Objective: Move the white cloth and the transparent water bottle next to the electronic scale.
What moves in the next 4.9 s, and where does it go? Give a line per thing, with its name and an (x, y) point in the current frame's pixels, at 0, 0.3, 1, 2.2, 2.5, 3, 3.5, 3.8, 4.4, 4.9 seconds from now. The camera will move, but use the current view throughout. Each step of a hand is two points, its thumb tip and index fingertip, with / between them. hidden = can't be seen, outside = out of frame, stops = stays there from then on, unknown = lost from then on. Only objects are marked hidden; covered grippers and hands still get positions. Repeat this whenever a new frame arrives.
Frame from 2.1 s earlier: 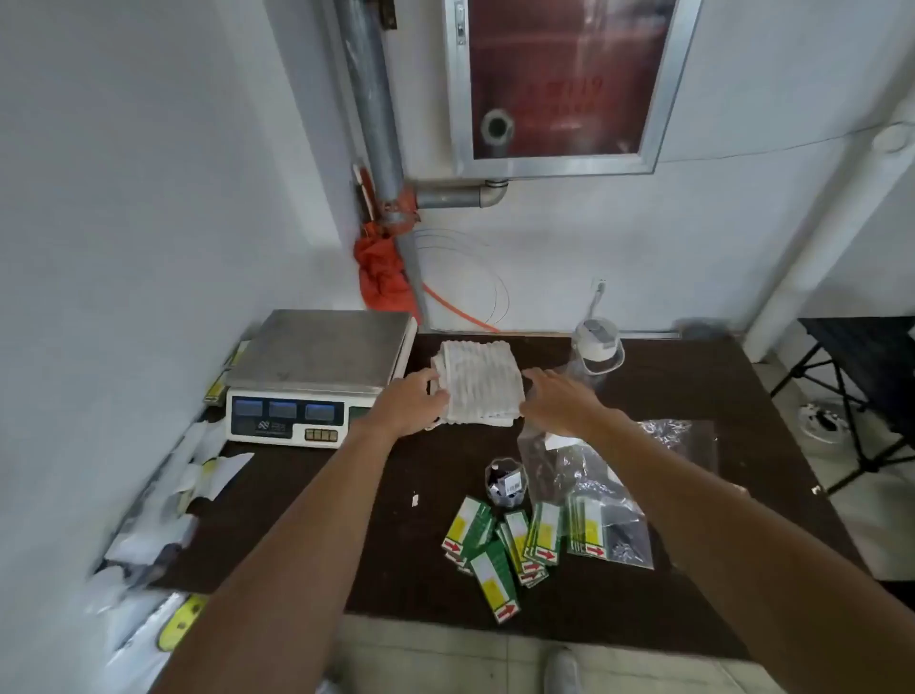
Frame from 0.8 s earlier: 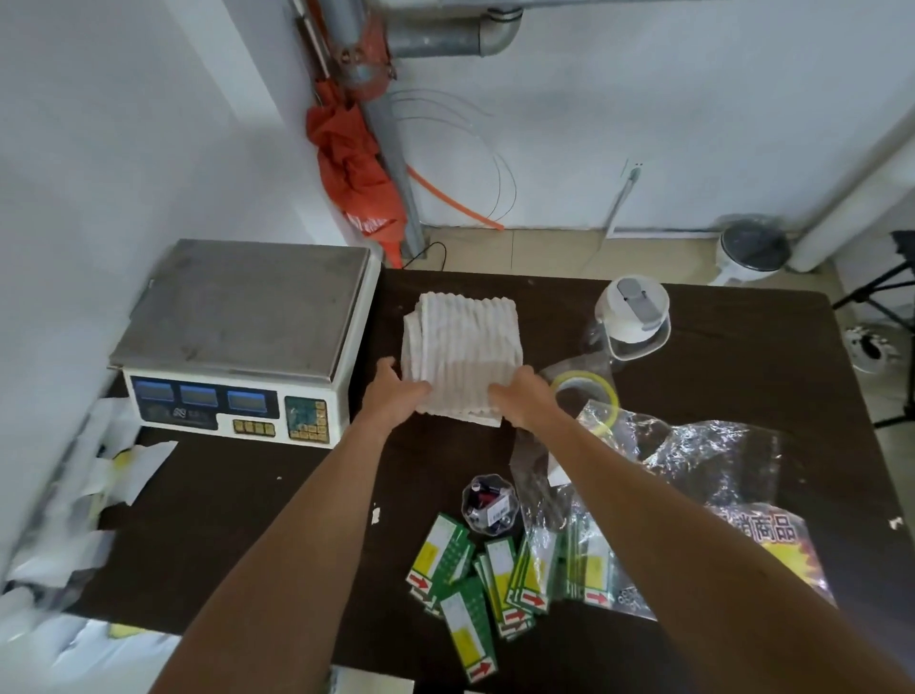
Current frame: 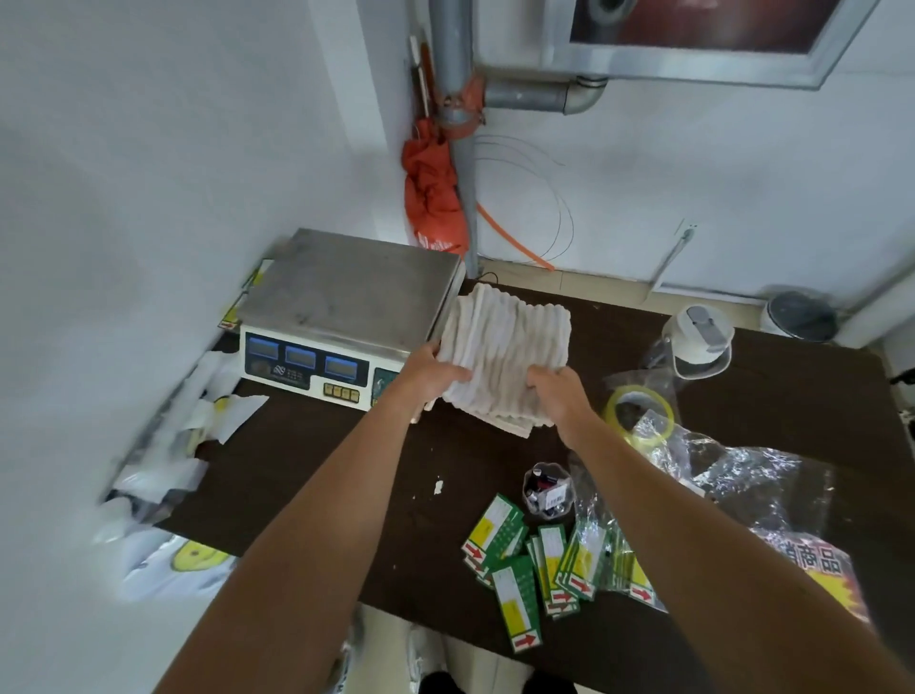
white folded cloth: (503, 355) (415, 353) (293, 448) (273, 447) stops
transparent water bottle with white lid: (695, 342) (695, 342) (695, 342) (695, 342) (695, 342) (695, 342) (699, 338) (693, 338) (624, 285) (458, 368)
left hand: (473, 376)/(453, 356) (374, 383)/(354, 362) (229, 466)/(203, 439) (505, 403)/(519, 387) (571, 395)/(579, 379) (677, 356)/(662, 328) (706, 364)/(677, 326) (706, 346)/(675, 329) (648, 295)/(615, 281) (459, 367)/(438, 348)
right hand: (527, 378)/(534, 378) (434, 379)/(444, 379) (304, 475)/(325, 468) (578, 422)/(583, 417) (642, 408)/(654, 392) (739, 342)/(764, 337) (723, 349)/(738, 336) (709, 348)/(707, 338) (634, 290)/(652, 263) (446, 334)/(472, 328)

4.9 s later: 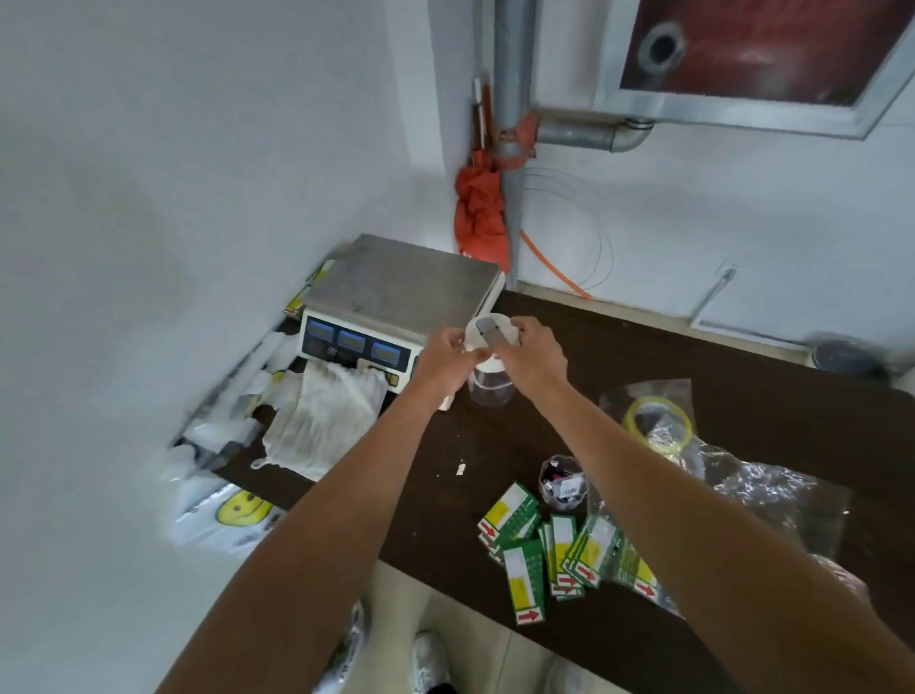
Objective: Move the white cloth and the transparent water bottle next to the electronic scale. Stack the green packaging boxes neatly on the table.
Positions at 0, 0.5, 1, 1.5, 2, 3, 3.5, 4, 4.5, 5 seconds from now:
transparent water bottle with white lid: (490, 358) (412, 391) (389, 401) stops
small clear tub of clips: (563, 482) (563, 482) (563, 482) (563, 482) (563, 482) (557, 485) (532, 462) (431, 485) (386, 469) (387, 468)
left hand: (491, 354)/(475, 338) (401, 381)/(388, 375) (380, 396)/(360, 384) (394, 370)/(385, 360) (485, 363)/(482, 363) (568, 513)/(547, 470) (553, 485)/(527, 460) (449, 500)/(419, 483) (394, 483)/(366, 468) (393, 475)/(363, 466)
right hand: (483, 320)/(507, 321) (404, 361)/(416, 348) (381, 386)/(389, 378) (401, 372)/(408, 357) (501, 372)/(505, 356) (577, 463)/(575, 459) (557, 454)/(548, 433) (444, 493)/(443, 466) (388, 492)/(388, 468) (417, 482)/(426, 456)

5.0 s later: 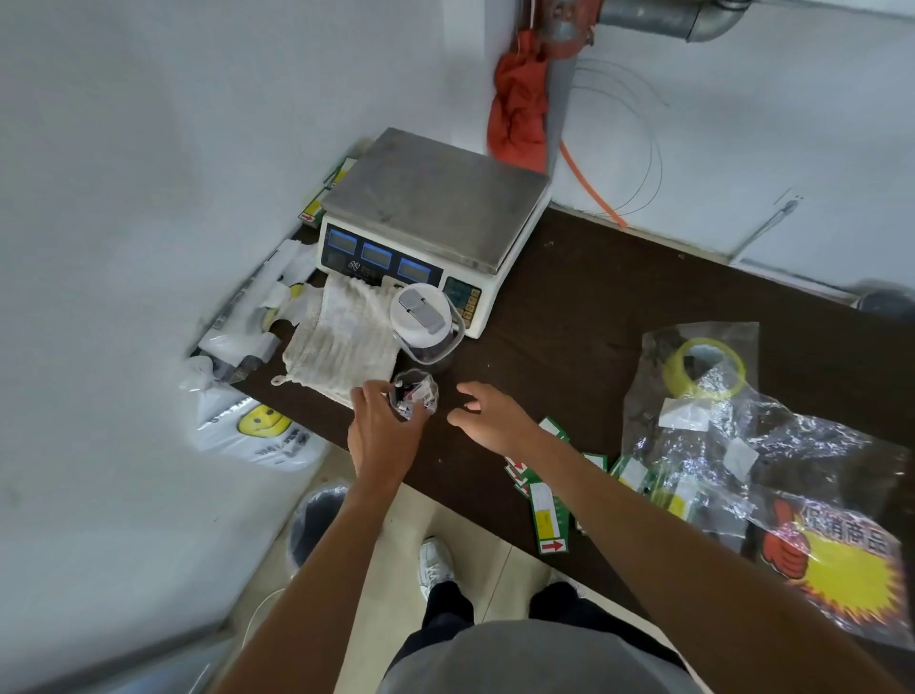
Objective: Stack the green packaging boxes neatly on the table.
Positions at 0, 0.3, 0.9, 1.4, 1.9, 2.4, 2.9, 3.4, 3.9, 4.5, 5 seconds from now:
bunch of green and yellow packs: (550, 435) (550, 435) (550, 435) (551, 447) (546, 444) (546, 442) (550, 451) (544, 462) (534, 457) (537, 456) (529, 457)
green and yellow pack: (549, 515) (549, 515) (549, 515) (552, 514) (547, 502) (547, 492) (553, 497) (578, 492) hidden hidden hidden
left hand: (424, 403)/(392, 391) (458, 407)/(453, 411) (537, 491)/(528, 474) (532, 463)/(544, 435) (531, 474)/(524, 450) (535, 463)/(524, 440) (528, 464)/(564, 407) (530, 469)/(558, 424) (523, 442)/(520, 428) (522, 471)/(521, 452) (506, 466)/(515, 449)
right hand: (450, 412)/(458, 385) (485, 407)/(486, 393) (589, 457)/(579, 460) (571, 515)/(586, 514) (554, 526)/(585, 503) (541, 529)/(576, 507) (556, 528)/(570, 525) (591, 526)/(596, 513) (535, 481)/(547, 479) (536, 478)/(535, 486) (520, 475)/(520, 478)

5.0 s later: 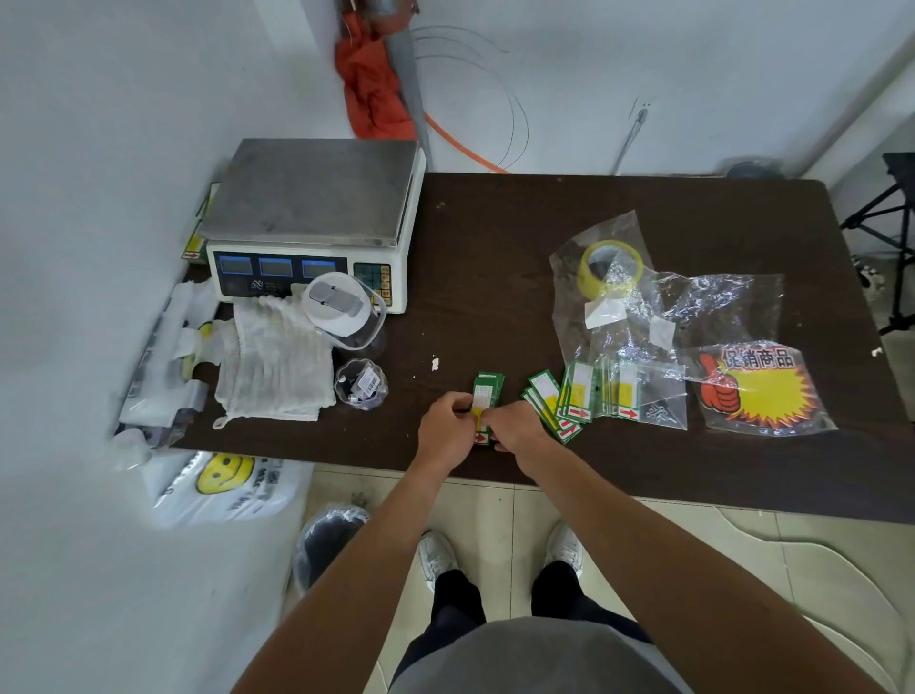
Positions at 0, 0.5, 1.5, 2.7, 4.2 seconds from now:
bunch of green and yellow packs: (486, 401) (485, 403) (500, 429) (518, 441) (518, 441)
left hand: (466, 415)/(471, 398) (471, 427)/(453, 397) (480, 422)/(474, 418) (546, 393)/(547, 362) (542, 403)/(537, 369)
right hand: (482, 418)/(484, 422) (500, 424)/(507, 407) (525, 434)/(528, 426) (566, 421)/(594, 427) (563, 390)/(605, 384)

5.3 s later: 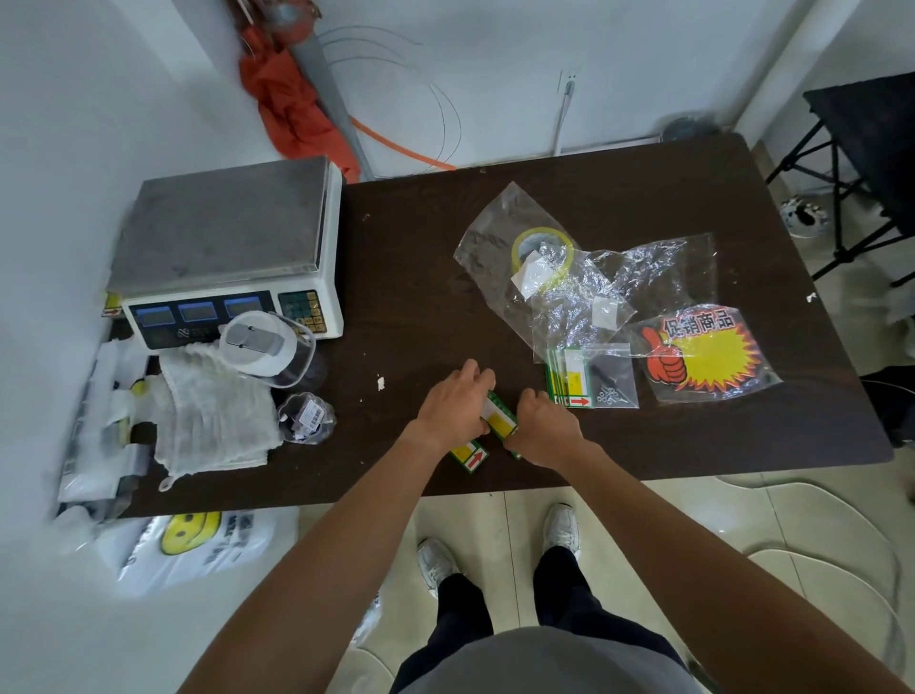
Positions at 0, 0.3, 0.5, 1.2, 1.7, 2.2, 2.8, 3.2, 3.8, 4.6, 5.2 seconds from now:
bunch of green and yellow packs: (497, 415) (499, 419) (501, 417) (498, 406) (458, 439) (462, 442) hidden hidden hidden hidden hidden
bunch of green and yellow packs: (569, 378) (569, 378) (569, 378) (569, 378) (569, 378) (569, 378) (569, 378) (567, 377) (561, 378) (539, 406) (526, 418)
left hand: (485, 427)/(490, 385) (483, 414)/(497, 393) (485, 409)/(492, 395) (480, 398)/(475, 385) (441, 421)/(432, 408) (448, 406)/(435, 390) (551, 386)/(549, 366) (546, 366)/(558, 328) (546, 356)/(559, 338) (537, 404)/(523, 373) (514, 419)/(520, 385)
right hand: (507, 439)/(523, 410) (509, 440)/(516, 419) (511, 431)/(521, 413) (521, 418)/(527, 415) (481, 445)/(484, 453) (493, 437)/(507, 429) (594, 419)/(600, 419) (586, 396)/(592, 373) (563, 408)/(574, 360) (546, 429)/(567, 397) (530, 444)/(554, 418)

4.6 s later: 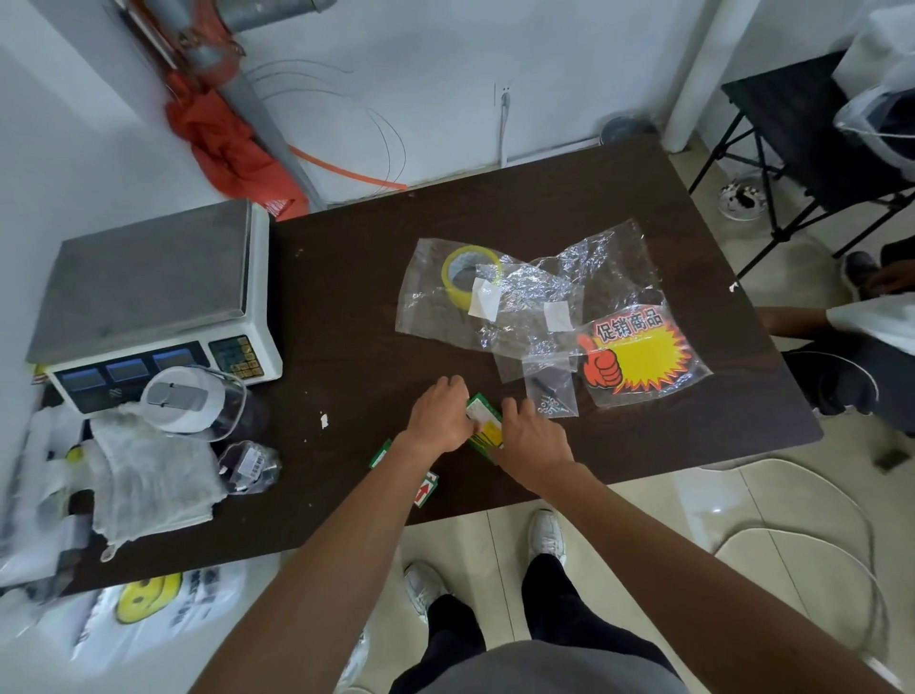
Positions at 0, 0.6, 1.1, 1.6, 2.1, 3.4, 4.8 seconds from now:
bunch of green and yellow packs: (407, 475) (407, 475) (407, 475) (407, 475) (407, 475) (407, 475) (383, 478)
bunch of green and yellow packs: (485, 425) (471, 439) (457, 437) (455, 442) (462, 454) (455, 438) (399, 463)
left hand: (479, 424)/(464, 394) (455, 443)/(460, 408) (430, 438)/(443, 415) (437, 432)/(445, 428) (436, 459)/(460, 415) (434, 429)/(440, 417) (379, 467)/(383, 418)
right hand: (489, 449)/(508, 413) (475, 466)/(497, 437) (474, 453)/(478, 435) (466, 453)/(476, 453) (444, 467)/(480, 456) (468, 449)/(468, 431) (396, 491)/(420, 448)

